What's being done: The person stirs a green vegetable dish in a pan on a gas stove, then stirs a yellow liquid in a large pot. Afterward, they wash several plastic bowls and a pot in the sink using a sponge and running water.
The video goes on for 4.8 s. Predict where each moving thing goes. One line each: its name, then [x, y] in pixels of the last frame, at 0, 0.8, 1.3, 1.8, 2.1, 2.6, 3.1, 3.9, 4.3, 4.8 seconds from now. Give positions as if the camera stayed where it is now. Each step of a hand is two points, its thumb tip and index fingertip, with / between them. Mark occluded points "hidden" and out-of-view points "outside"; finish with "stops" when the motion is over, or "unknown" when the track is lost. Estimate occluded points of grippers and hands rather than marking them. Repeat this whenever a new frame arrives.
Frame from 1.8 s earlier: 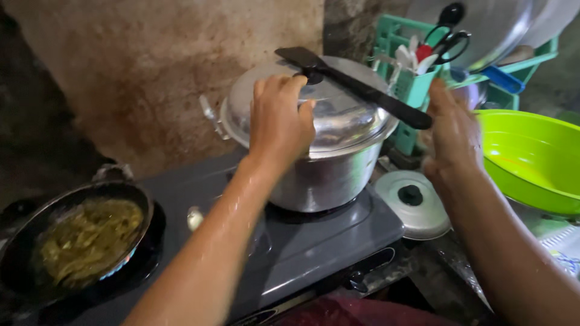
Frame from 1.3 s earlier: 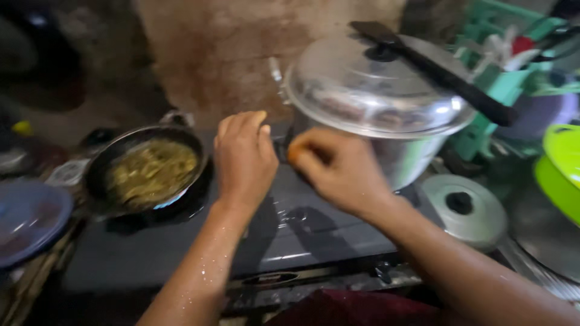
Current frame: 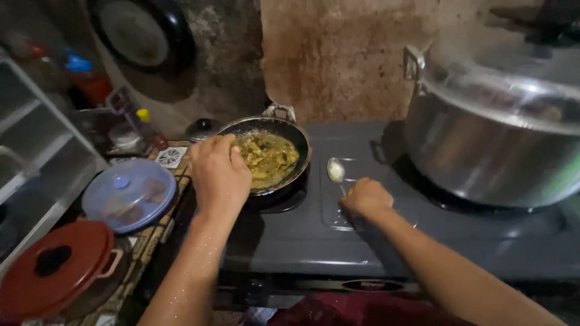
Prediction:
metal spoon: [340, 179] [338, 194] [311, 138] [279, 159] [277, 167] [300, 156] [280, 162] [259, 144] [295, 148] [290, 147]
left hand: [238, 150]/[235, 139] [217, 155]/[215, 143] [214, 157]/[210, 145] [198, 156]/[194, 146] [195, 156]/[192, 145] [194, 157]/[189, 147] [192, 157]/[189, 148] [185, 162]/[181, 151] [195, 160]/[192, 150] [189, 161]/[186, 151]
right hand: [344, 204]/[357, 197] [355, 209]/[361, 200] [334, 148]/[328, 140] [304, 174]/[299, 160] [304, 177]/[303, 167] [309, 155]/[307, 147] [311, 161]/[302, 155] [278, 128]/[271, 131] [333, 121]/[316, 128] [322, 148]/[313, 138]

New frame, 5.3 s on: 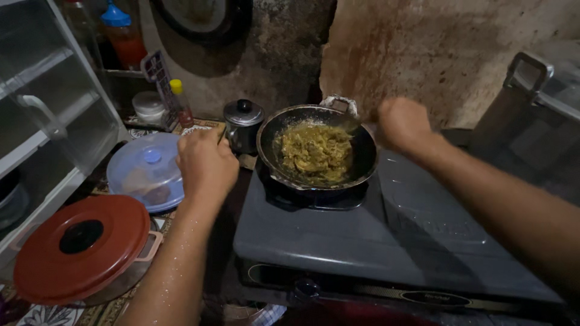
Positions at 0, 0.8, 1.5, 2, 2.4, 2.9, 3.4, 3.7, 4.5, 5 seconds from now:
metal spoon: [360, 121] [330, 153] [345, 141] [355, 125] [388, 185] [397, 192] [395, 198] stops
black stove knob: [306, 291] [306, 291] [306, 291] [306, 291] [306, 291] [306, 291] [298, 280] [300, 278] [298, 280] hidden
left hand: [226, 143]/[221, 128] [229, 143]/[224, 132] [226, 146]/[222, 134] [226, 146]/[222, 135] [240, 143]/[236, 128] [268, 161]/[263, 161] [261, 172]/[255, 167] [256, 172]/[252, 167] [259, 173]/[255, 167] [312, 163]/[309, 151]
right hand: [382, 128]/[378, 124] [360, 159]/[343, 149] [365, 145]/[350, 134] [387, 145]/[377, 131] [403, 206]/[399, 193] [388, 209]/[388, 199] [293, 302]/[299, 279] [303, 295]/[304, 285] [296, 295]/[301, 288] [347, 218]/[354, 207]

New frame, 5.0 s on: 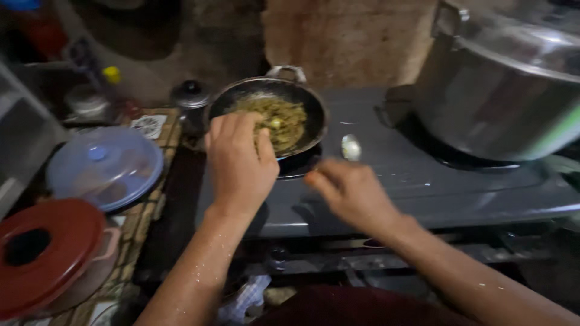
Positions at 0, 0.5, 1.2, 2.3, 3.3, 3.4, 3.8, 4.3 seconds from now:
left hand: [267, 133]/[262, 120] [493, 160]/[493, 121] outside outside outside outside outside outside
right hand: [310, 184]/[317, 173] [507, 156]/[577, 115] outside outside outside outside outside outside

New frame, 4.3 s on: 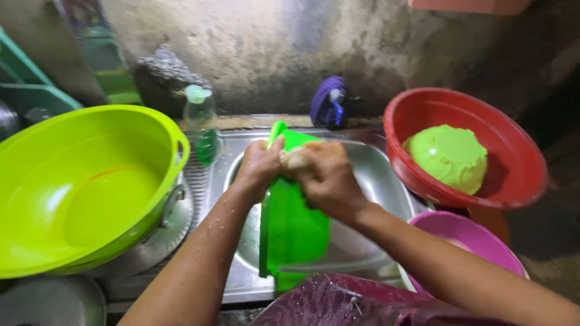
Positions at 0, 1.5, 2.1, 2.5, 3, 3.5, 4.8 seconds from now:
green basin with flower print: [295, 213] [297, 195] [323, 195] [311, 180] [317, 168] [299, 188] [288, 188]
worn brownish sponge: [295, 163] [298, 94] [335, 68] [324, 48] [376, 79] [263, 88] [301, 100]
left hand: [283, 141]/[285, 158] [286, 156]/[287, 154] [287, 145]/[293, 142] [280, 136]/[283, 144] [269, 138]/[273, 138] [287, 140]/[285, 134] [277, 124]/[278, 138]
right hand: [302, 161]/[304, 152] [292, 92]/[283, 91] [318, 90]/[319, 79] [321, 40]/[312, 50] [356, 83]/[353, 63] [277, 95]/[274, 94] [295, 92]/[291, 95]

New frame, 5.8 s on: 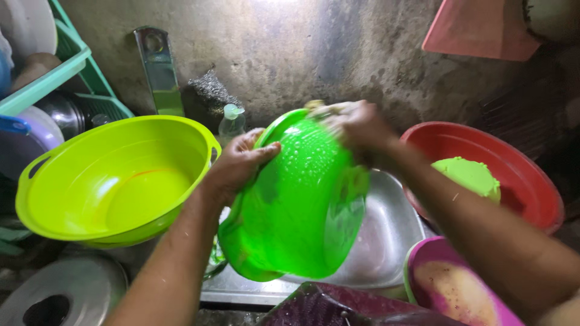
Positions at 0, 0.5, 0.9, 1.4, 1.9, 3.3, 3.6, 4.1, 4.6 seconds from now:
green basin with flower print: [297, 197] [305, 180] [298, 186] [304, 200] [305, 194] [311, 171] [337, 196] [304, 195] [297, 186]
worn brownish sponge: [324, 116] [358, 112] [355, 128] [329, 144] [310, 173] [344, 213] [280, 178] [336, 148] [283, 210]
left hand: [275, 141]/[282, 133] [243, 138]/[255, 131] [252, 144]/[263, 133] [317, 176]/[312, 161] [291, 167]/[256, 129] [289, 209]/[295, 199] [296, 218]/[308, 211] [279, 214]/[285, 210] [275, 197]/[282, 202]
right hand: [331, 123]/[321, 115] [358, 124]/[351, 97] [354, 133]/[343, 120] [327, 144]/[311, 143] [305, 192]/[303, 174] [324, 214]/[331, 215] [277, 174]/[267, 170] [333, 154]/[334, 132] [286, 210]/[276, 221]

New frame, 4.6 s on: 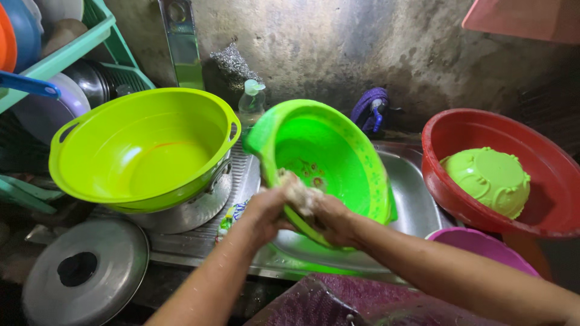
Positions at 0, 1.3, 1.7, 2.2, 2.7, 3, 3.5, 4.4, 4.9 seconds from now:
green basin with flower print: [322, 172] [320, 212] [320, 212] [320, 212] [320, 212] [320, 212] [320, 212] [320, 212] hidden
worn brownish sponge: [299, 195] [309, 208] [252, 152] [290, 123] [410, 177] [411, 172] [400, 140] [414, 161] [408, 148]
lime basin with slotted handles: [145, 148] [145, 148] [148, 150] [170, 109] [305, 128] [338, 179] [334, 188] [346, 194] [339, 194]
left hand: [292, 181]/[298, 187] [235, 188]/[232, 195] [113, 179]/[96, 184] [114, 133]/[111, 131] [261, 139]/[258, 140] [293, 184]/[295, 181] [294, 206]/[295, 201] [297, 219]/[301, 216] [296, 219]/[291, 205]
right hand: [302, 195]/[291, 206] [306, 202]/[299, 198] [246, 128]/[238, 140] [288, 97]/[276, 108] [396, 154]/[384, 166] [395, 154]/[392, 159] [386, 124]/[394, 118] [407, 144]/[401, 145] [397, 117]/[403, 132]

